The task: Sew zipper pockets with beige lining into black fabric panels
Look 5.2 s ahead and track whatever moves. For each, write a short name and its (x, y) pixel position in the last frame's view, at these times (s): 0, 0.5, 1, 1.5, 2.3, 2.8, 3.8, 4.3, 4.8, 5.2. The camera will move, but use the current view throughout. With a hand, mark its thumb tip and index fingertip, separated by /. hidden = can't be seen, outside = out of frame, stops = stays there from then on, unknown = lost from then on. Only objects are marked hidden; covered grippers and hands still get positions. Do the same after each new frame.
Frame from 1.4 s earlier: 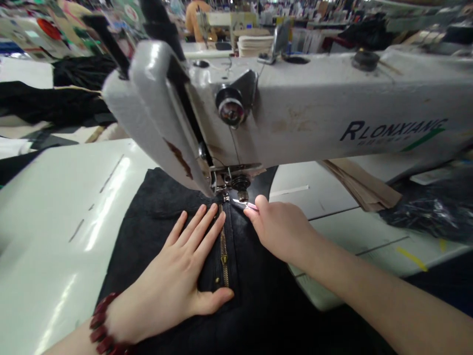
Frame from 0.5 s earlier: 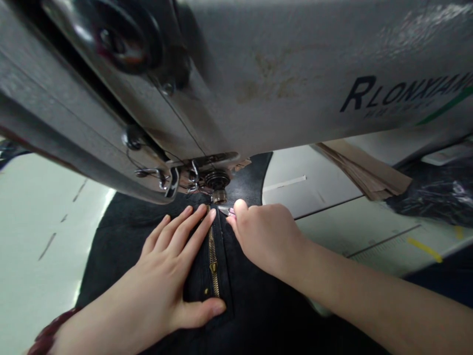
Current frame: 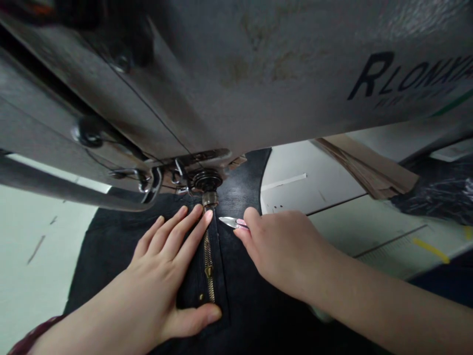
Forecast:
pink thread snips: (239, 224) (233, 214) (234, 218) (230, 215) (232, 214) (234, 216) (234, 232) (240, 238) (234, 245) (285, 217)
black fabric panel with brass zipper: (192, 278) (192, 278) (192, 279) (192, 279) (192, 278) (192, 279) (192, 280) (193, 285) (193, 287) (193, 291)
left hand: (213, 305)/(208, 221) (212, 309)/(208, 224) (211, 307)/(210, 224) (213, 309)/(210, 224) (212, 306)/(211, 223) (214, 306)/(212, 221) (212, 303)/(213, 221) (212, 312)/(209, 234) (216, 314)/(213, 246) (219, 314)/(217, 244)
right hand: (243, 228)/(253, 234) (235, 219)/(245, 223) (236, 223)/(247, 228) (232, 220)/(242, 224) (234, 220)/(245, 224) (236, 221)/(247, 225) (238, 237)/(247, 241) (247, 242)/(256, 249) (242, 252)/(251, 258) (291, 229)/(301, 230)

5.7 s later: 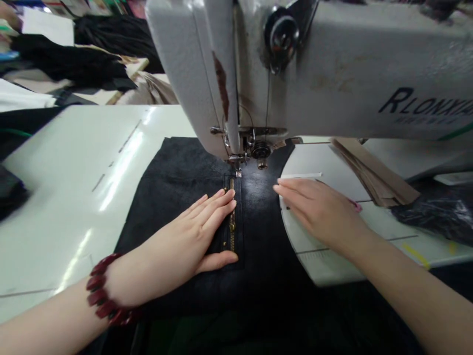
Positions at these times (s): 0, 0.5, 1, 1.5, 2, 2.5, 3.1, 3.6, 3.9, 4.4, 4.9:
black fabric panel with brass zipper: (213, 233) (213, 231) (214, 230) (215, 231) (216, 230) (213, 227) (207, 234) (198, 247) (199, 247) (201, 240) (205, 235)
left hand: (236, 259)/(237, 206) (238, 259)/(234, 210) (238, 259)/(236, 210) (236, 259)/(236, 207) (235, 258)/(240, 205) (238, 258)/(242, 220) (218, 278)/(228, 246) (96, 330)/(115, 291) (93, 325)/(120, 287) (162, 231)/(168, 192) (189, 209)/(188, 188)
right hand: (291, 201)/(278, 189) (246, 191)/(242, 192) (243, 212)/(242, 200) (256, 222)/(243, 206) (264, 231)/(248, 221) (256, 212)/(235, 198) (260, 288)/(232, 271) (262, 289)/(231, 279) (261, 289)/(232, 278) (261, 289)/(232, 276) (260, 288)/(233, 274)

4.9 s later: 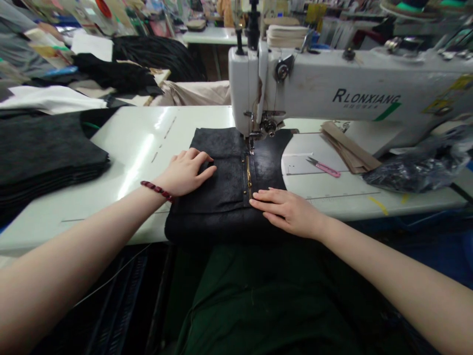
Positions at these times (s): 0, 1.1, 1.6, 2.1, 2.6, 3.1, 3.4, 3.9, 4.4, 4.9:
black fabric panel with brass zipper: (230, 185) (232, 190) (232, 184) (231, 179) (232, 174) (231, 169) (230, 165) (229, 164) (230, 165) (229, 159)
left hand: (219, 171)/(215, 161) (245, 180)/(253, 163) (243, 173)/(251, 158) (241, 166)/(250, 159) (237, 168)/(249, 158) (236, 163)/(247, 161) (237, 158)/(248, 155) (231, 166)/(246, 160) (230, 168)/(247, 163) (231, 161)/(246, 157)
right hand: (267, 214)/(250, 204) (262, 210)/(247, 199) (261, 200)/(246, 191) (258, 190)/(244, 183) (257, 181)/(244, 175) (257, 172)/(243, 167) (257, 166)/(243, 162) (259, 164)/(245, 160) (262, 167)/(249, 163) (262, 160)/(254, 162)

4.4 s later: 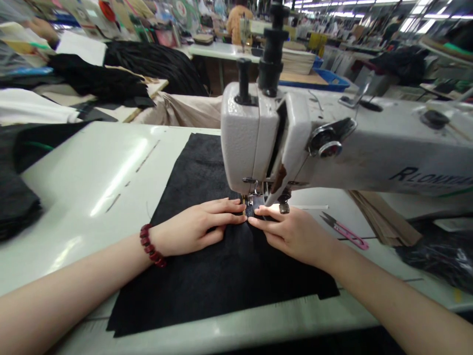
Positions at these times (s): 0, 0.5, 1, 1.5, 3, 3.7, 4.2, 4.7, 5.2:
black fabric panel with brass zipper: (223, 225) (223, 215) (222, 211) (223, 209) (212, 249) (217, 245) (213, 252) (202, 250) (202, 249)
left hand: (223, 228)/(247, 221) (225, 216)/(246, 212) (226, 213)/(245, 208) (225, 213)/(245, 207) (234, 242)/(245, 231) (232, 238)/(243, 214) (231, 247)/(254, 228) stops
right hand: (267, 231)/(249, 222) (268, 219)/(255, 218) (269, 217)/(260, 221) (268, 217)/(260, 219) (267, 227)/(257, 221) (260, 238)/(255, 224) (274, 236)/(260, 229) (268, 231)/(255, 220) (266, 229)/(256, 219)

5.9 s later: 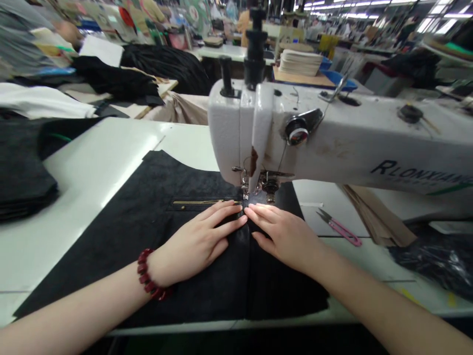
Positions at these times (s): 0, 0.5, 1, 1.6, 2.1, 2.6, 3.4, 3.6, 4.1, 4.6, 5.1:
black fabric panel with brass zipper: (192, 240) (191, 238) (191, 232) (194, 227) (194, 220) (194, 219) (196, 225) (197, 223) (204, 224) (200, 224) (197, 229)
left hand: (223, 234)/(247, 220) (221, 232)/(246, 219) (222, 228)/(246, 215) (221, 222)/(245, 210) (222, 220)/(244, 207) (225, 221)/(244, 213) (223, 226)/(239, 216) (222, 224)/(236, 216) (225, 224)/(246, 218) (234, 238)/(248, 223) (236, 275)/(244, 251)
right hand: (256, 234)/(246, 212) (255, 233)/(245, 210) (254, 228)/(244, 208) (258, 219)/(246, 206) (258, 215)/(253, 216) (258, 215)/(250, 210) (251, 243)/(246, 228) (255, 227)/(252, 215) (252, 256)/(246, 244) (266, 255)/(253, 241) (269, 285)/(245, 270)

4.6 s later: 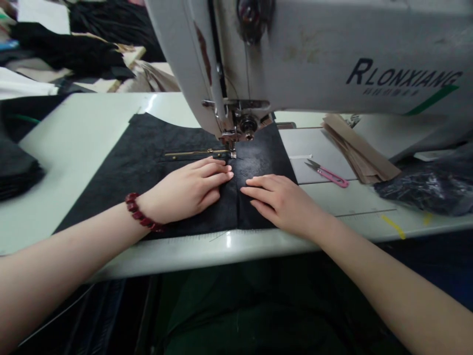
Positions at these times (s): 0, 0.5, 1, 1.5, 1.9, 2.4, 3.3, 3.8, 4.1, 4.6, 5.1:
left hand: (222, 191)/(236, 179) (228, 219)/(234, 202) (229, 206)/(230, 196) (232, 194)/(235, 172) (231, 193)/(239, 173) (229, 192)/(238, 174) (225, 190)/(236, 172) (225, 187)/(236, 170) (215, 204)/(232, 192) (225, 220)/(238, 202) (221, 228)/(238, 204)
right hand: (254, 202)/(242, 192) (258, 224)/(235, 214) (263, 241)/(230, 231) (264, 240)/(231, 231) (264, 239)/(231, 231) (264, 240)/(231, 231) (253, 239)/(226, 228) (252, 234)/(227, 223) (255, 233)/(230, 222) (255, 234)/(232, 223) (253, 180)/(237, 176)

